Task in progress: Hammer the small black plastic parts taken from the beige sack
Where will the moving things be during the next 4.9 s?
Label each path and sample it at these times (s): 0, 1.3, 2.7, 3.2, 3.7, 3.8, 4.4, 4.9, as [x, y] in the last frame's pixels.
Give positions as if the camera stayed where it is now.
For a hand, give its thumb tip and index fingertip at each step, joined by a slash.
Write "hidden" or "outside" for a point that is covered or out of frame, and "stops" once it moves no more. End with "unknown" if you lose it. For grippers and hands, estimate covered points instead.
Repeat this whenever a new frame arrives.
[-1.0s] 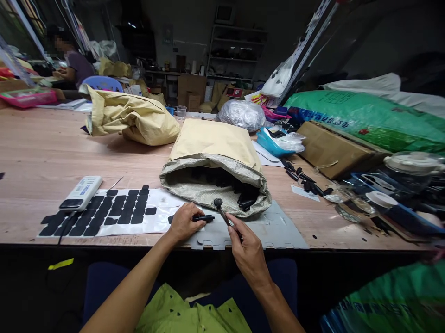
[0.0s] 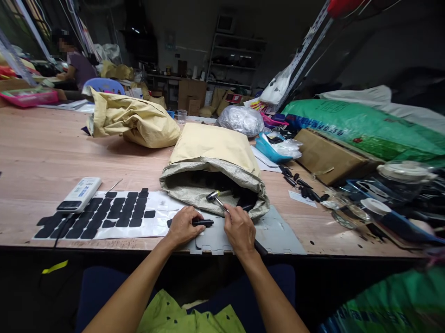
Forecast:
small mallet with yellow tip and black handle: [224, 208] [218, 202] [223, 219] [229, 214] [228, 225] [227, 226] [219, 227] [230, 213]
left hand: [203, 226]/[203, 222] [250, 218]/[252, 221] [206, 221]/[205, 216] stops
right hand: [229, 213]/[225, 204] [223, 214]/[220, 203] [234, 217]/[228, 206] [231, 220]/[228, 211] [229, 233]/[226, 216] [229, 233]/[224, 216] [223, 234]/[217, 217] [235, 218]/[230, 207]

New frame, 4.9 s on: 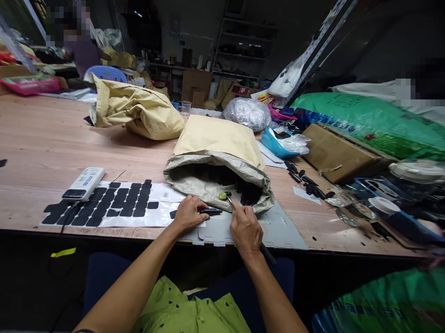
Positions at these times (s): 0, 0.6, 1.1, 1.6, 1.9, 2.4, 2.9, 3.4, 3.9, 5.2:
small mallet with yellow tip and black handle: [233, 206] [230, 207] [229, 205] [230, 205] [230, 205] [230, 206] [225, 223] [225, 222] [227, 211] [228, 204]
left hand: [208, 214]/[209, 208] [188, 270]/[192, 263] [215, 278]/[219, 273] [213, 177]/[209, 176] [207, 180]/[205, 177] [203, 213]/[204, 207] [206, 215]/[205, 212] [206, 215]/[206, 212] [205, 217]/[206, 212] [196, 276]/[198, 272]
right hand: [238, 211]/[233, 201] [236, 213]/[231, 201] [235, 213]/[230, 201] [235, 212]/[231, 200] [235, 212]/[231, 201] [235, 211]/[233, 201] [227, 228]/[224, 212] [227, 230]/[222, 213] [231, 216]/[226, 202] [232, 209]/[229, 199]

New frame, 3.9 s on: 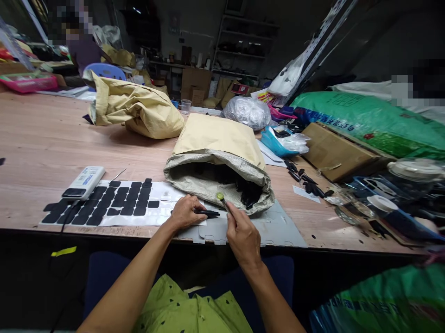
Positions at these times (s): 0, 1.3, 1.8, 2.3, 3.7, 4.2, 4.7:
small mallet with yellow tip and black handle: [227, 210] [228, 204] [227, 203] [228, 204] [227, 218] [222, 220] [231, 204]
left hand: [205, 216]/[206, 212] [196, 275]/[199, 271] unknown
right hand: [231, 215]/[227, 202] [232, 208]/[229, 199] [232, 208]/[230, 198] [232, 208]/[229, 198] [228, 223]/[224, 208] [224, 226]/[219, 210] [234, 210]/[229, 199]

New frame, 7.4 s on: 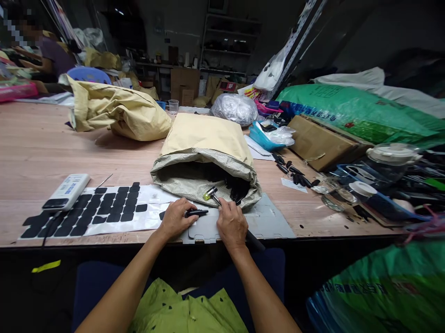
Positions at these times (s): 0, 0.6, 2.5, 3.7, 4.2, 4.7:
small mallet with yellow tip and black handle: [219, 203] [215, 217] [216, 201] stops
small black plastic parts: hidden hidden hidden hidden [195, 185] [193, 210]
right hand: [223, 208]/[221, 198] [217, 222]/[213, 208] [220, 206]/[218, 196] stops

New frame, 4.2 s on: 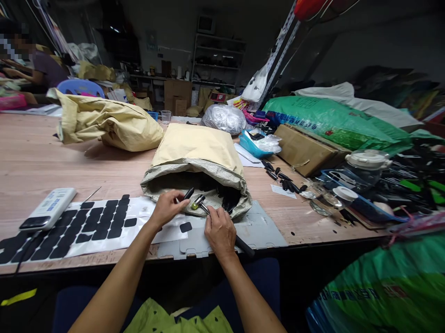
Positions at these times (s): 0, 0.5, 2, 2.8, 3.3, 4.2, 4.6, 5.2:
small mallet with yellow tip and black handle: [207, 211] [207, 211] [209, 206] [210, 206] [209, 207] [210, 206] [213, 209] [203, 226]
small black plastic parts: [186, 196] [185, 222] [186, 223] hidden hidden hidden hidden hidden
left hand: [189, 200]/[187, 201] [188, 224]/[188, 219] [187, 225]/[186, 222] unknown
right hand: [211, 216]/[209, 207] [212, 215]/[209, 206] [215, 210]/[211, 202] [213, 211]/[211, 202] [213, 211]/[210, 202] [213, 211]/[210, 202] [214, 214]/[210, 202] [204, 232]/[199, 217]

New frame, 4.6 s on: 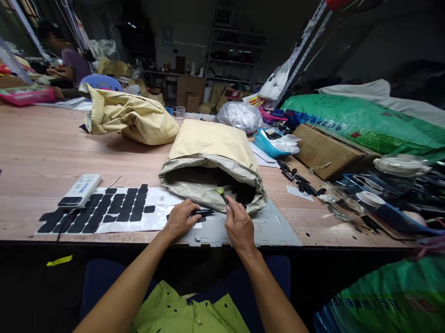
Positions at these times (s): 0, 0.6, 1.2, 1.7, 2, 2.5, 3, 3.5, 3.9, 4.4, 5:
small mallet with yellow tip and black handle: [227, 203] [218, 218] [225, 204] [223, 204] [223, 204] [228, 208] [223, 207] [223, 205] [226, 208] [219, 223] [221, 203]
small black plastic parts: [202, 212] [201, 212] [201, 212] [214, 268] hidden hidden hidden hidden hidden hidden hidden
left hand: [199, 215]/[200, 212] [199, 215]/[201, 212] [198, 216]/[199, 212] [207, 269]/[211, 262] unknown
right hand: [228, 207]/[224, 196] [219, 224]/[214, 209] [228, 207]/[224, 199] [227, 208]/[224, 200] [227, 209]/[224, 200] [226, 209]/[224, 200] [226, 209]/[223, 200] [227, 209]/[223, 200] [228, 212]/[224, 201] [221, 226]/[215, 214] [225, 206]/[221, 198]

